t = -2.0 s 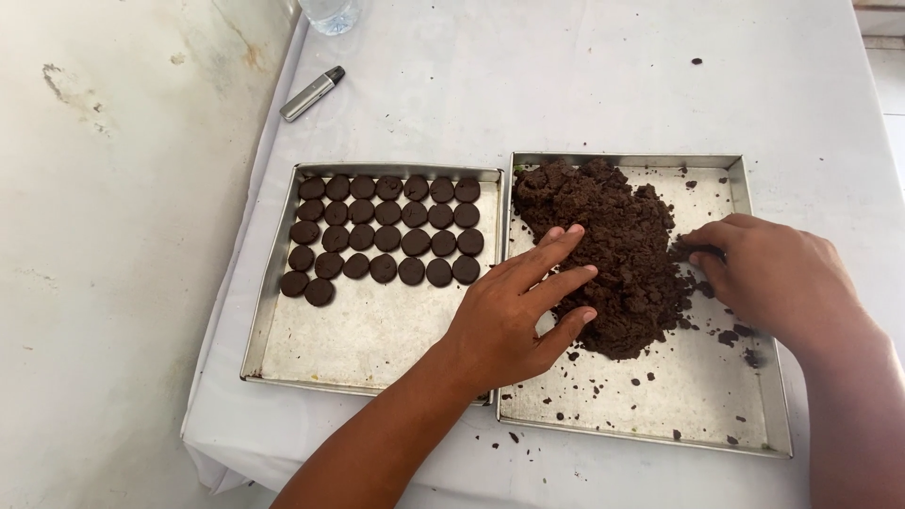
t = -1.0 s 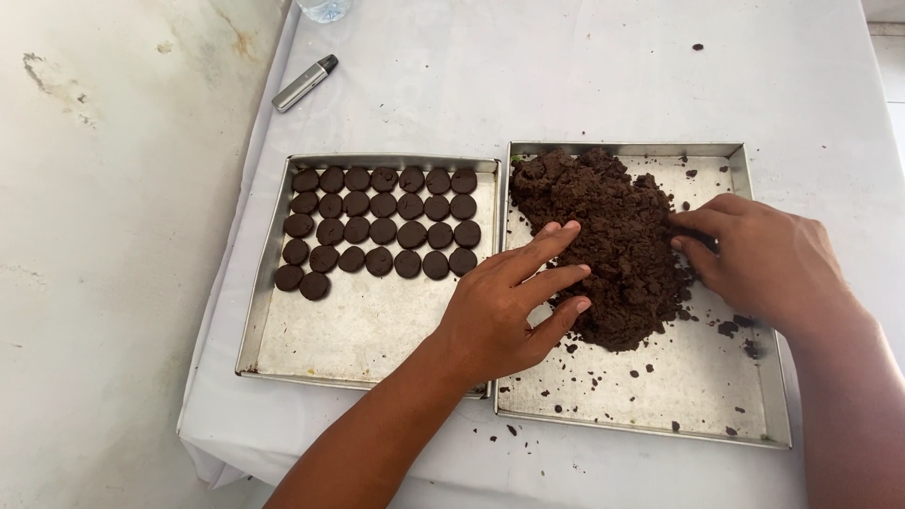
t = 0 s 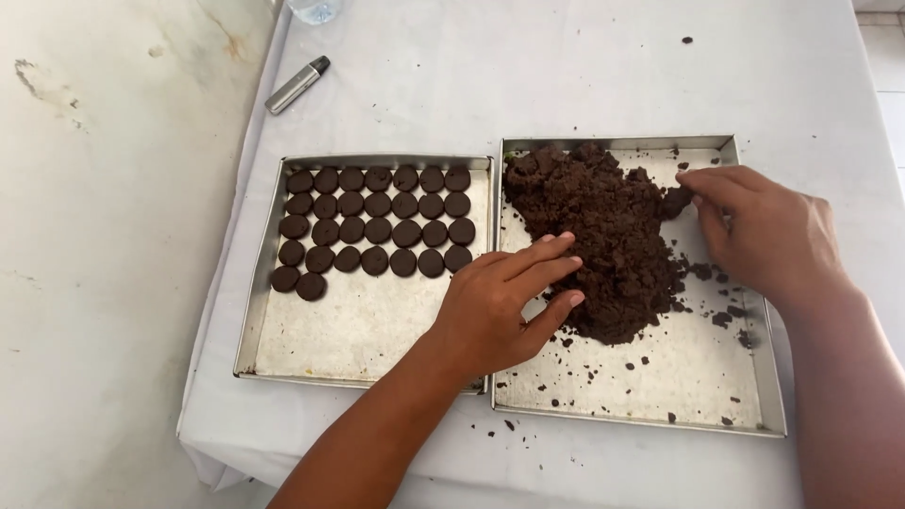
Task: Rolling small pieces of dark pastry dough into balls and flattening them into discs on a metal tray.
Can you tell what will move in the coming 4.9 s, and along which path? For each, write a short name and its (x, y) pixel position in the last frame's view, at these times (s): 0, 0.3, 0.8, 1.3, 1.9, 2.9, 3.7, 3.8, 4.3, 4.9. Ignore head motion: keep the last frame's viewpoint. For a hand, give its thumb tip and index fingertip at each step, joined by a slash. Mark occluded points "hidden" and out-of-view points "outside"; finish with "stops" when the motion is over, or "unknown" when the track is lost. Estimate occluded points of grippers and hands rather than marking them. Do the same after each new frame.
small piece of dark dough: (676, 201) (671, 208) (695, 184) (634, 232) (607, 241) (606, 238) (608, 243) (613, 245) hidden hidden
left hand: (576, 293)/(577, 263) (569, 286)/(574, 246) (533, 250)/(552, 226) (637, 268)/(619, 212) (595, 256)/(596, 232) (606, 257)/(609, 209) (609, 256)/(601, 194) (613, 265)/(598, 190) (495, 237)/(592, 206) (450, 218)/(550, 181)
right hand: (705, 202)/(683, 183) (672, 220)/(668, 195) (700, 183)/(692, 158) (651, 220)/(632, 211) (613, 265)/(605, 230) (625, 245)/(619, 229) (616, 252)/(610, 221) (622, 257)/(620, 227) (544, 414)/(510, 324) (537, 379)/(519, 296)

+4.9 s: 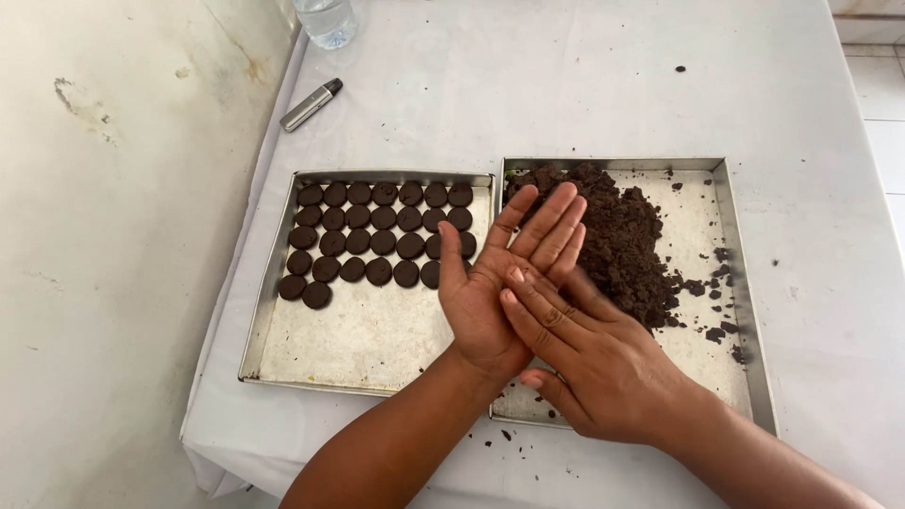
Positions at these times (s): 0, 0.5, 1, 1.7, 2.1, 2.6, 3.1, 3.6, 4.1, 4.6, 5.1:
small piece of dark dough: hidden hidden hidden hidden (500, 301) (495, 301) (490, 301) (486, 300) (502, 315) (519, 330) (508, 315)
left hand: (442, 224)/(536, 191) (477, 223)/(572, 198) (490, 225)/(586, 224) (478, 229)/(523, 258) (442, 226)/(523, 220) (468, 222)/(547, 234) (480, 225)/(534, 248) (424, 221)/(486, 236) (445, 219)/(492, 251) (440, 230)/(541, 227) (453, 236)/(545, 244)
right hand: (520, 375)/(504, 296) (543, 333)/(518, 315) (540, 318)/(533, 312) (520, 391)/(481, 378) (513, 370)/(510, 297) (534, 358)/(509, 312) (534, 343)/(510, 330) (505, 381)/(486, 317) (531, 349)/(518, 335) (524, 347)/(513, 304) (542, 349)/(500, 328)

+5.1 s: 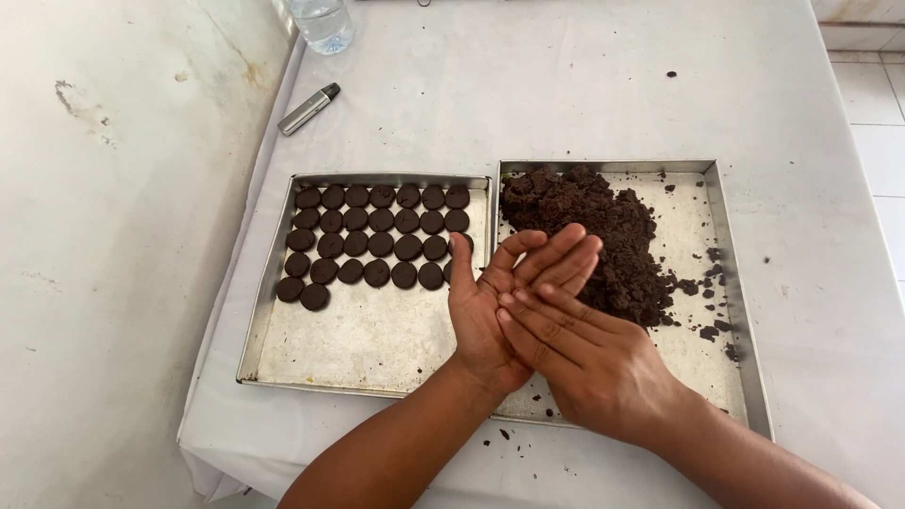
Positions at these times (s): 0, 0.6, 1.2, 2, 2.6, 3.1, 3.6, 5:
small piece of dark dough: (508, 312) (495, 296) hidden hidden (557, 330) (573, 301) (588, 273) hidden
left hand: (453, 236)/(543, 243) (429, 229)/(492, 254) (482, 227)/(556, 230) (411, 242)/(500, 220) (479, 229)/(545, 238) (599, 291)/(600, 257) (585, 274)/(583, 243) (496, 386)/(624, 336)
right hand: (540, 345)/(500, 325) (501, 417)/(494, 316) (529, 354)/(511, 294) (508, 384)/(489, 328) (532, 348)/(552, 317) (593, 276)/(602, 273) (578, 276)/(592, 247) outside/(398, 454)

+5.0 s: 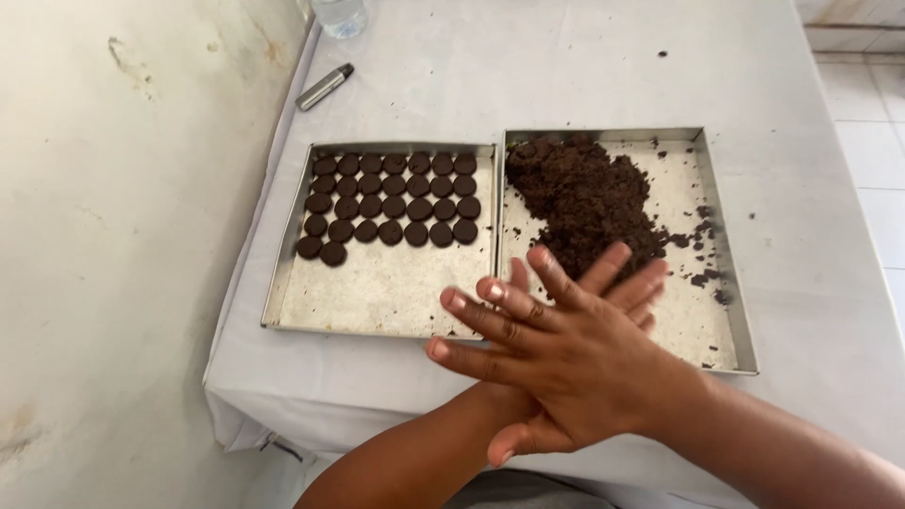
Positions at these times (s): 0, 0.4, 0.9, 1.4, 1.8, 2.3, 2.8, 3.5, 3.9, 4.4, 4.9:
small piece of dark dough: hidden hidden hidden hidden (509, 220) (507, 228) (505, 235) (496, 242) (512, 246) (541, 239) (472, 272)
left hand: (516, 284)/(625, 247) (495, 274)/(622, 242) (442, 234)/(550, 191) (466, 207)/(568, 168) (421, 155)/(503, 102) (428, 165)/(503, 117) (406, 176)/(489, 105) (398, 170)/(500, 107) (425, 161)/(532, 115) (505, 170)/(538, 167) (461, 269)/(461, 259)
right hand: (498, 466)/(429, 348) outside/(387, 423) (494, 498)/(411, 398) (481, 389)/(420, 289) (551, 299)/(517, 206) (517, 295)/(501, 222) (500, 311)/(500, 228) (521, 303)/(523, 219) (527, 267)/(529, 204) (539, 250)/(557, 227) (526, 266)/(525, 248)

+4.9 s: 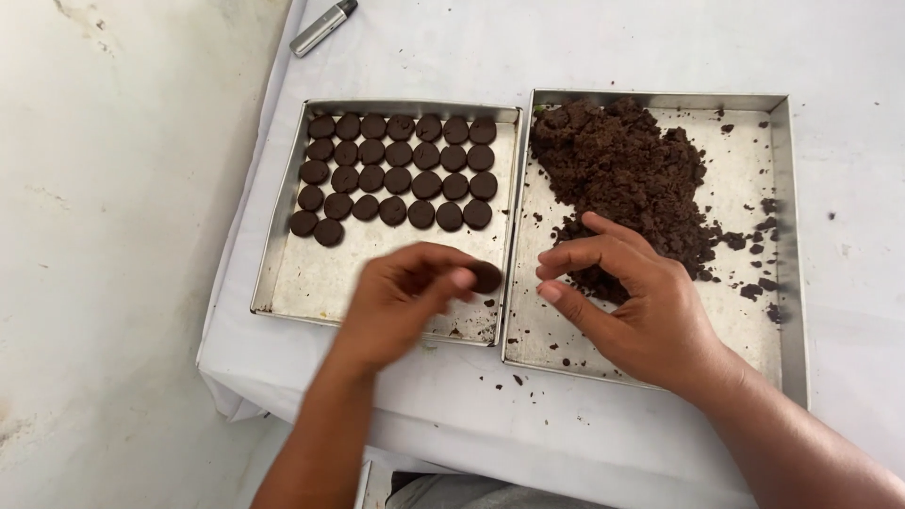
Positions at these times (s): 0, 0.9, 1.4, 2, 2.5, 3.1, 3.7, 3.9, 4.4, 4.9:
small piece of dark dough: (482, 277) (357, 236) stops
small piece of dark dough: hidden hidden hidden hidden hidden hidden (701, 158) (700, 165) (707, 171) (734, 158)
left hand: (467, 278)/(469, 265) (365, 243)/(356, 232) (368, 236)/(361, 232) (353, 227)/(349, 227) (344, 222)/(336, 224) (581, 203)/(575, 196) (596, 235)/(588, 228) (594, 234)/(588, 227) (593, 234)/(590, 227) (601, 231)/(602, 224)
right hand: (546, 289)/(545, 266) (568, 271)/(561, 251) (810, 169)/(826, 133) (864, 442)/(847, 431) outside (694, 156)/(674, 131) (692, 169)/(686, 152) (692, 177)/(685, 162) (716, 176)/(705, 167) (750, 144)/(733, 141)

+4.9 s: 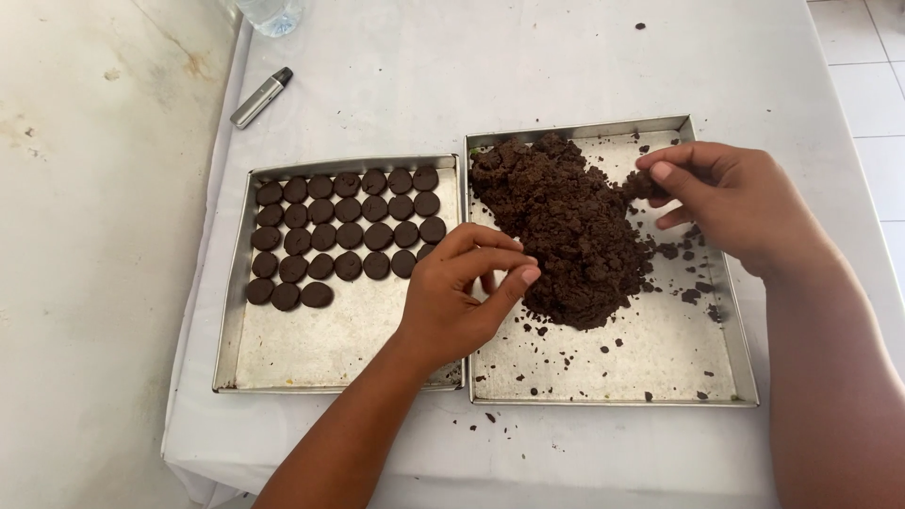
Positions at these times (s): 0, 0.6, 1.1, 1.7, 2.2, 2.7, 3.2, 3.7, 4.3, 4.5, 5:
small piece of dark dough: (645, 185) (592, 238) (590, 250) hidden hidden hidden (468, 272) hidden hidden hidden (472, 281)
left hand: (533, 273)/(533, 266) (582, 258)/(581, 227) (578, 265)/(579, 245) (482, 213)/(568, 201) (426, 211)/(520, 216) (422, 209)/(503, 234) (413, 215)/(496, 215) (426, 219)/(514, 228) (417, 224)/(506, 226) (393, 229)/(486, 221) (370, 214)/(465, 175)
right hand: (654, 172)/(641, 170) (594, 252)/(578, 226) (596, 255)/(585, 241) (560, 275)/(536, 276) (504, 339)/(463, 291) (523, 352)/(484, 342) (496, 341)/(474, 285) (507, 313)/(483, 298) (501, 356)/(469, 327) (486, 355)/(463, 305) (501, 350)/(487, 284)

